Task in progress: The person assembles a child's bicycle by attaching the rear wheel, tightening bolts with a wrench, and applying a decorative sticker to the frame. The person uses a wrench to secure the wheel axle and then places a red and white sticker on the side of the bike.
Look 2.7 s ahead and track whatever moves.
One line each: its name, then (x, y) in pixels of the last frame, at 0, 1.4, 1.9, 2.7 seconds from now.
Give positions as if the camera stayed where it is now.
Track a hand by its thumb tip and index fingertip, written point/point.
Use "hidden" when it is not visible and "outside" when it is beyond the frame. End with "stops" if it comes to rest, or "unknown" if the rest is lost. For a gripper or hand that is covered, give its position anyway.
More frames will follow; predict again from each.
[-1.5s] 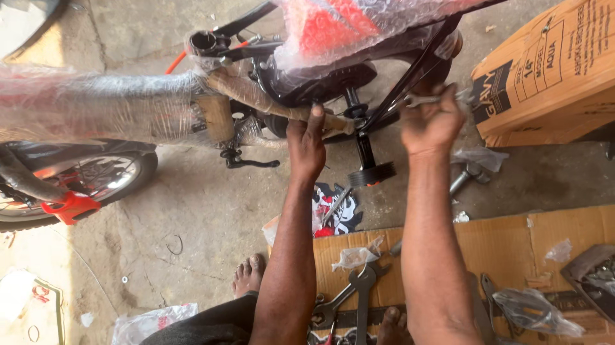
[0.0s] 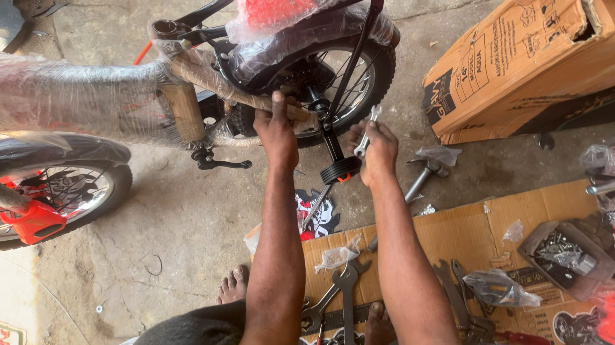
child's bicycle wrapped in plastic: (181, 107) (174, 99) (182, 104) (201, 109)
small silver open-ended wrench: (367, 132) (384, 109) (295, 87) (308, 95)
left hand: (278, 95)/(282, 96) (253, 100)/(274, 93) (261, 95)/(271, 94) (284, 96)/(288, 91)
right hand: (369, 123)/(360, 123) (388, 92)/(375, 94) (306, 84)/(303, 83) (309, 84)/(318, 95)

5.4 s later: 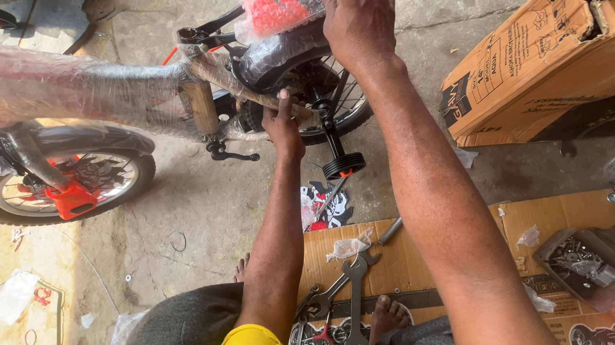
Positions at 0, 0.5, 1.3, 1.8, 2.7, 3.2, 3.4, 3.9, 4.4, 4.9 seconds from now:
child's bicycle wrapped in plastic: (199, 103) (205, 119) (198, 118) (191, 115) (189, 111) (202, 110) (212, 110) (224, 112) stops
small silver open-ended wrench: hidden (364, 131) (400, 98) (367, 122) (402, 82) (340, 94) (308, 110) (316, 113) (315, 106) (322, 96)
left hand: (284, 93)/(288, 93) (295, 103)/(295, 109) (287, 103)/(289, 108) (280, 99)/(283, 104) (282, 95)/(284, 102) (273, 104)/(287, 89) (285, 100)/(298, 90) (293, 99)/(309, 89) (293, 95)/(308, 83) (299, 102)/(310, 98)

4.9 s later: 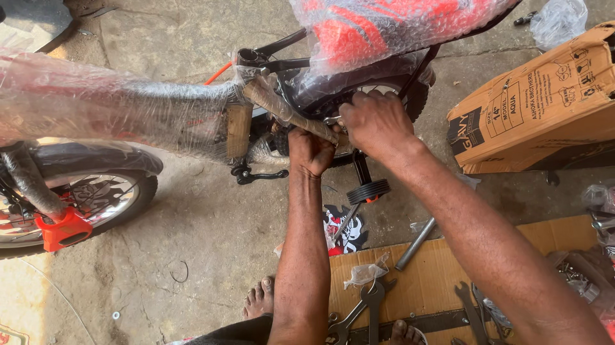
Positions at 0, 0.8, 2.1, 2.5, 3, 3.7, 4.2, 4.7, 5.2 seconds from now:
child's bicycle wrapped in plastic: (237, 127) (240, 126) (245, 122) (245, 122) (243, 125) (241, 123) (238, 124) (228, 122) (212, 128)
small silver open-ended wrench: (340, 120) (339, 125) (349, 119) (345, 114) (345, 119) (341, 115) (337, 122) (393, 140) (377, 145)
left hand: (311, 122)/(323, 119) (311, 124)/(322, 118) (317, 116)/(324, 115) (318, 119)/(323, 117) (317, 121)/(324, 115) (314, 115)/(319, 112) (312, 115)/(326, 112) (315, 119)/(319, 121) (306, 122)/(309, 126)
right hand: (352, 117)/(357, 119) (347, 130)/(349, 129) (369, 118)/(366, 118) (355, 112)/(359, 110) (352, 120)/(354, 124) (352, 114)/(353, 114) (341, 124)/(343, 128) (388, 127)/(378, 131) (385, 132)/(372, 130)

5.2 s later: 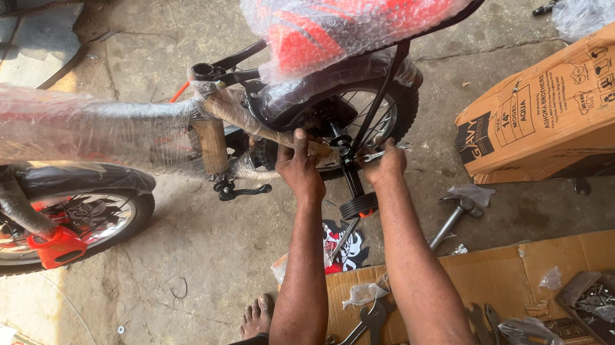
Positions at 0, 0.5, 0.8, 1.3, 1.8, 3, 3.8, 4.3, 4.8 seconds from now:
child's bicycle wrapped in plastic: (210, 142) (209, 143) (209, 146) (214, 151) (236, 165) (225, 157) (229, 147) (234, 143) (234, 142)
small silver open-ended wrench: (384, 152) (409, 128) (388, 158) (399, 132) (428, 143) (310, 32) hidden hidden hidden
left hand: (301, 131)/(306, 135) (301, 134)/(305, 135) (302, 134)/(306, 137) (299, 140)/(304, 140) (319, 146)/(317, 148) (269, 177)/(266, 179) (220, 200)/(220, 198) (265, 181)/(270, 193) (268, 185)/(275, 188)
right hand: (393, 137)/(379, 137) (415, 113)/(397, 117) (394, 144)/(379, 148) (405, 119)/(390, 118) (429, 129)/(411, 131) (325, 37)/(326, 33) (323, 23)/(328, 21) unknown

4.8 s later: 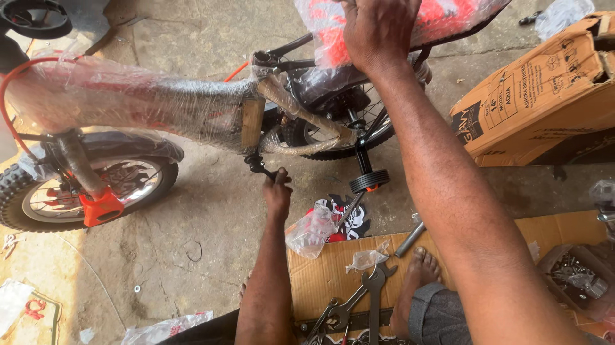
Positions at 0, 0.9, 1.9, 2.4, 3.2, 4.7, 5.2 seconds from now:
small silver open-ended wrench: hidden (333, 2) (349, 8) (365, 14) (353, 16) hidden hidden
left hand: (280, 163)/(286, 167) (212, 150)/(213, 149) (253, 141)/(248, 137) (230, 164)/(236, 164) (253, 174)/(263, 174) (252, 183)/(269, 179) (247, 187)/(277, 178)

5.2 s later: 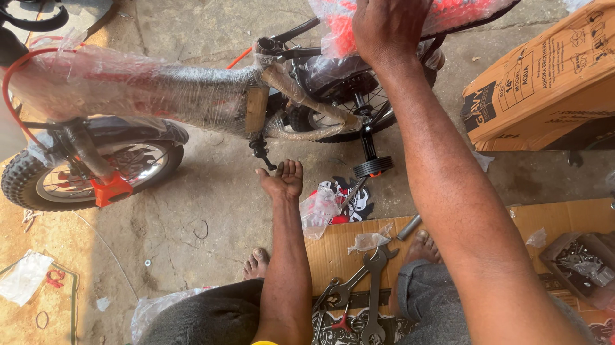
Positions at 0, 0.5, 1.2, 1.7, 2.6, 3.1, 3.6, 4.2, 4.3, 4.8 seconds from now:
child's bicycle wrapped in plastic: (256, 107) (255, 107) (254, 109) (259, 115) (267, 130) (257, 120) stops
small silver open-ended wrench: hidden outside outside (359, 22) (439, 168) hidden hidden hidden hidden hidden
red, white and black round sticker: (346, 201) (346, 201) (346, 201) (346, 201) (346, 201) (346, 201) (327, 204) (358, 208) (365, 197) (371, 168)
small clear plastic bag: (318, 213) (318, 213) (318, 213) (318, 213) (318, 213) (318, 213) (311, 208) (348, 185) (353, 192) (326, 314)
left hand: (254, 167)/(283, 158) (242, 140)/(235, 147) (269, 149)/(283, 150) (338, 107)/(330, 106) (412, 106)/(414, 109) (321, 165)/(311, 166) (318, 170)/(309, 169) (340, 142)/(334, 135) (349, 156)/(341, 138) (333, 149)/(324, 134)

